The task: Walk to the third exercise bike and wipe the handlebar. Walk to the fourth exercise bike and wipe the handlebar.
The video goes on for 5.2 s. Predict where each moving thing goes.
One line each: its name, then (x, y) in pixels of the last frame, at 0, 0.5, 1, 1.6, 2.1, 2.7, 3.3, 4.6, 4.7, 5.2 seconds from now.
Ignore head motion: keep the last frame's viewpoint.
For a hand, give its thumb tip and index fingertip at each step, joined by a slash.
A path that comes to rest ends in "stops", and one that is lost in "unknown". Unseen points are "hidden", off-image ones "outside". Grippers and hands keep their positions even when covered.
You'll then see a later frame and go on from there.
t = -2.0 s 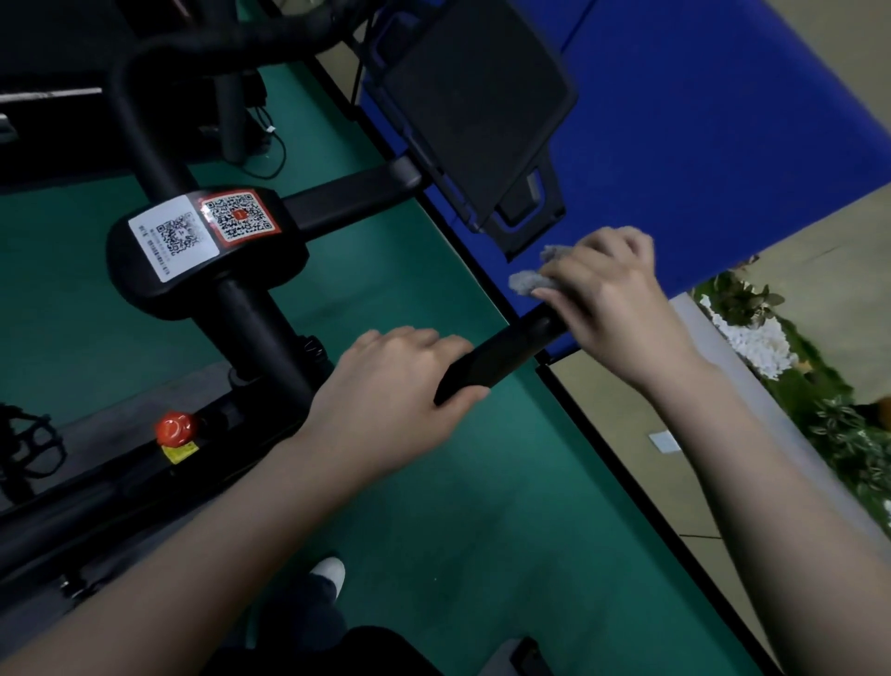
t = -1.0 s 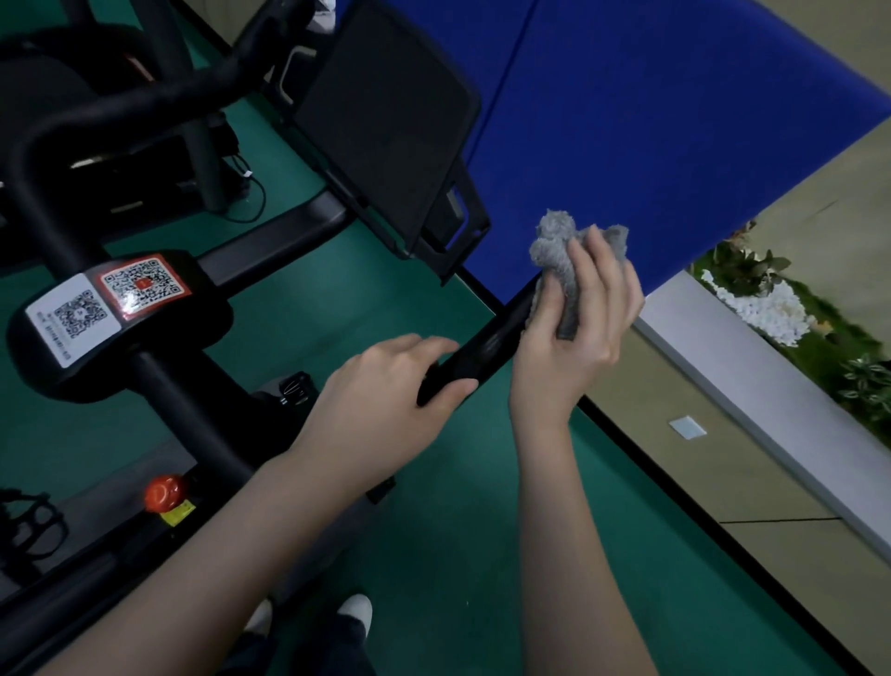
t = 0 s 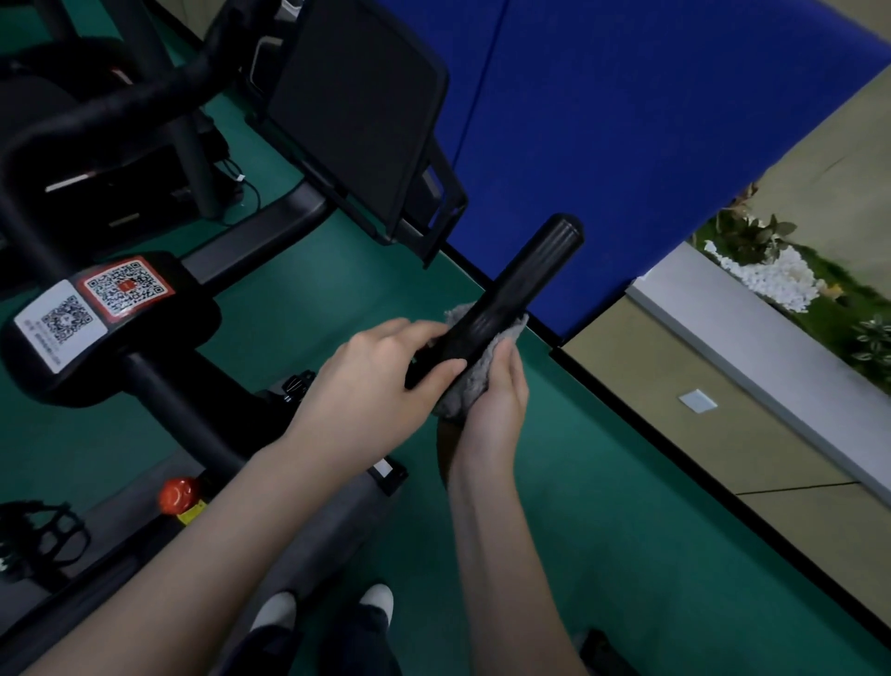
gray cleaning cloth: (475, 376) (506, 345) (568, 261) (512, 239) (447, 322) (501, 233) (578, 258) (887, 503) (890, 498) (814, 364)
left hand: (461, 359)/(450, 323) (464, 359)/(453, 324) (464, 357)/(452, 326) (469, 364)/(450, 332) (469, 369)/(450, 338) (478, 349)/(455, 318) (497, 335)/(483, 297) (725, 453)/(710, 408) (724, 450)/(710, 405) (692, 336)/(677, 307)
right hand: (496, 340)/(476, 322) (531, 315)/(532, 296) (571, 259)/(607, 235) (515, 245)/(506, 227) (432, 317)/(459, 317) (496, 224)/(534, 245) (599, 224)/(586, 260) outside/(889, 473) outside (822, 347)/(817, 341)

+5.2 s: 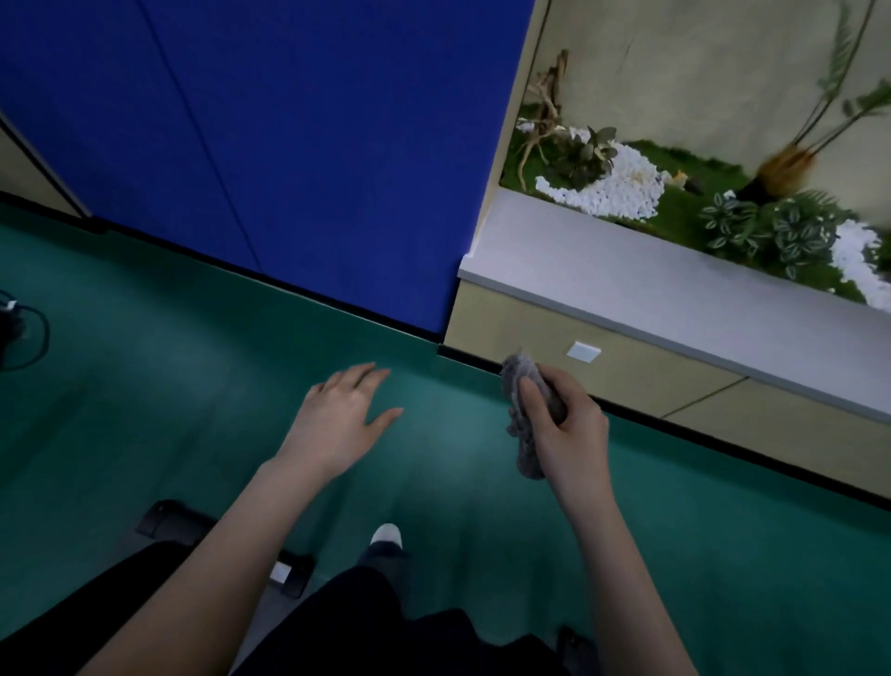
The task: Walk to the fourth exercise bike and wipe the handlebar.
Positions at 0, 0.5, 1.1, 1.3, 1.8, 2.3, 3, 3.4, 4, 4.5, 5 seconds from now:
gray cleaning cloth: (522, 408) (423, 272) (387, 156) (342, 144) (212, 111) (92, 80) outside outside outside outside outside
left hand: (399, 405)/(386, 362) (335, 313)/(313, 287) (309, 225)/(271, 213) (276, 213)/(236, 205) (147, 181)/(110, 177) (45, 158)/(3, 160) outside outside outside outside outside
right hand: (525, 381)/(520, 372) (415, 259)/(414, 251) (374, 141)/(372, 139) (329, 132)/(326, 130) (196, 98)/(196, 99) (73, 69)/(70, 68) outside outside outside outside outside

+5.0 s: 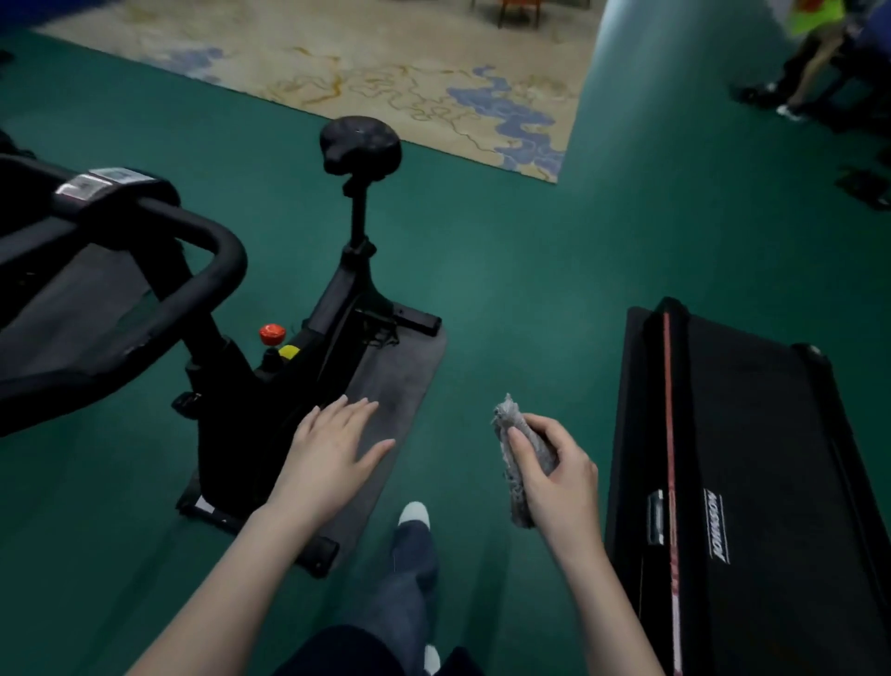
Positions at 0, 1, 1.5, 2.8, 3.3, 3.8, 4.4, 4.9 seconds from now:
gray cleaning cloth: (515, 453) (395, 215) (349, 180) (169, 247) (164, 196) (194, 215) (242, 246) (273, 264)
left hand: (393, 433)/(375, 390) (351, 269)/(319, 257) (318, 234)/(277, 233) (213, 224)/(211, 260) (214, 222)/(209, 256) (215, 236)/(209, 260) stops
right hand: (509, 434)/(511, 425) (388, 210)/(383, 203) (338, 182)/(334, 169) (174, 237)/(156, 239) (187, 208)/(167, 191) (205, 220)/(184, 210) (210, 240)/(185, 236) (243, 257)/(242, 261)

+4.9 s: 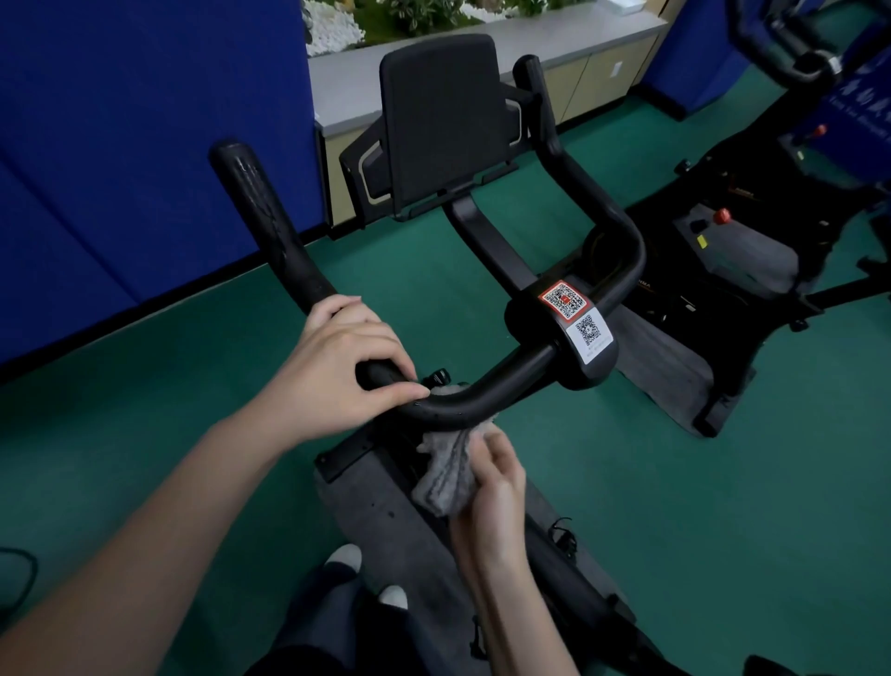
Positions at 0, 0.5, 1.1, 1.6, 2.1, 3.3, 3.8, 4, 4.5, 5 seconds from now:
gray cleaning cloth: (447, 467) (481, 358) (465, 365) (470, 393) (508, 392) (403, 444) (420, 360) (424, 362) (405, 347) (376, 334)
left hand: (431, 387)/(414, 380) (432, 385)/(410, 375) (430, 385)/(409, 377) (417, 364)/(407, 370) (415, 370)/(409, 375) (348, 363)/(372, 323) (350, 365)/(371, 323) (348, 365)/(370, 324) (335, 357)/(352, 303) (319, 342)/(338, 286)
right hand: (465, 433)/(457, 429) (485, 380)/(470, 361) (487, 362)/(473, 355) (455, 424)/(473, 388) (494, 417)/(515, 387) (418, 440)/(454, 432) (404, 403)/(416, 357) (414, 393)/(421, 358) (421, 360)/(422, 355) (386, 340)/(384, 334)

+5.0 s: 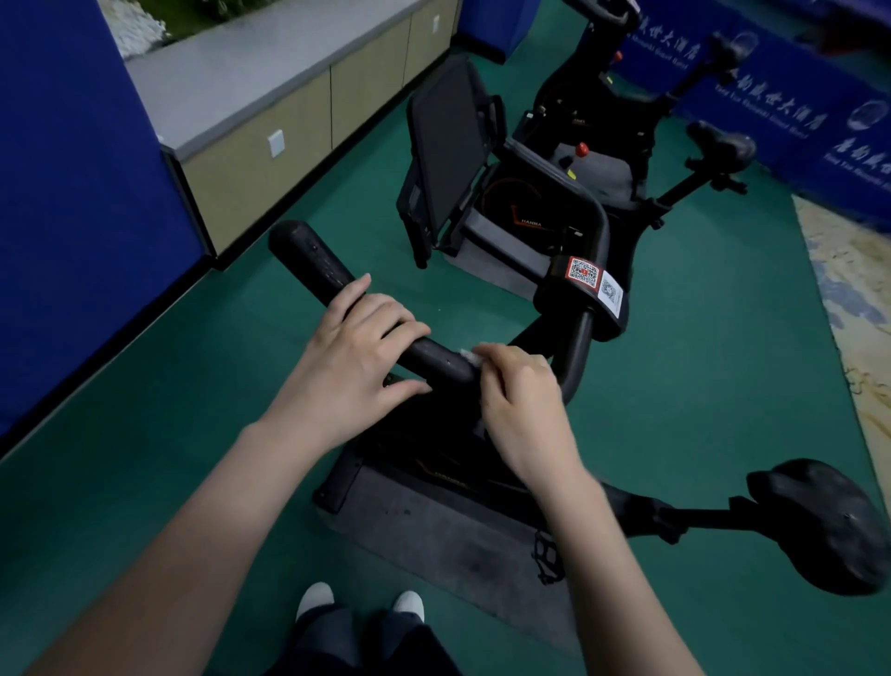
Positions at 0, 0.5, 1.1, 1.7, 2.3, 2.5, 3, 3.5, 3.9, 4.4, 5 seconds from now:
gray cleaning cloth: (471, 358) (501, 353) (569, 402) (503, 440) (447, 428) (412, 423) (420, 424) (479, 338) (476, 337) (413, 311) (317, 225)
left hand: (427, 386)/(420, 329) (425, 387)/(421, 329) (421, 385)/(419, 330) (424, 378)/(416, 329) (421, 379)/(421, 327) (416, 381)/(421, 324) (380, 346)/(389, 311) (372, 342)/(387, 312) (367, 330)/(378, 297) (326, 273)/(331, 216) (287, 256)/(290, 208)
right hand: (488, 360)/(473, 356) (490, 382)/(485, 353) (555, 425)/(604, 406) (515, 429)/(529, 411) (461, 413)/(467, 403) (432, 398)/(436, 395) (443, 409)/(454, 411) (461, 361)/(471, 337) (456, 364)/(471, 332) (418, 335)/(413, 308) (325, 263)/(326, 217)

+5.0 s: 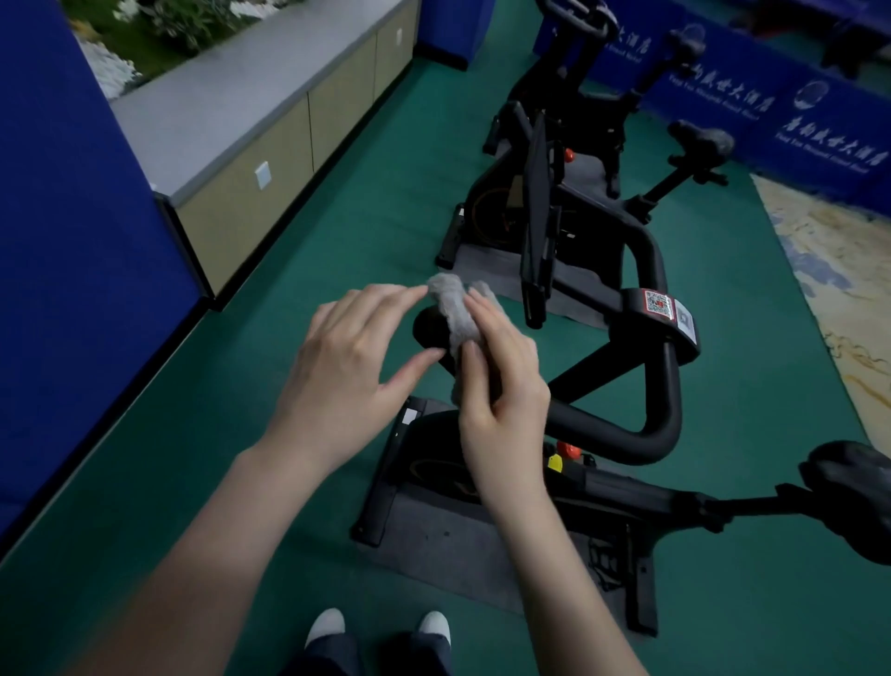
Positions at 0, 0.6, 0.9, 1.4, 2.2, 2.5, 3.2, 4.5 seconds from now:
gray cleaning cloth: (458, 309) (415, 285) (405, 316) (490, 352) (532, 378) (507, 372) (427, 352) (619, 452)
left hand: (440, 346)/(420, 292) (410, 362)/(382, 320) (409, 363)/(378, 320) (447, 341)/(435, 300) (433, 341)/(435, 301) (430, 344)/(434, 302) (396, 315)/(429, 301) (443, 416)/(439, 390)
right hand: (470, 346)/(466, 300) (431, 320)/(402, 315) (421, 313)/(406, 318) (484, 398)/(491, 352) (508, 409)/(531, 373) (489, 409)/(515, 374) (444, 392)/(440, 358) (617, 485)/(635, 449)

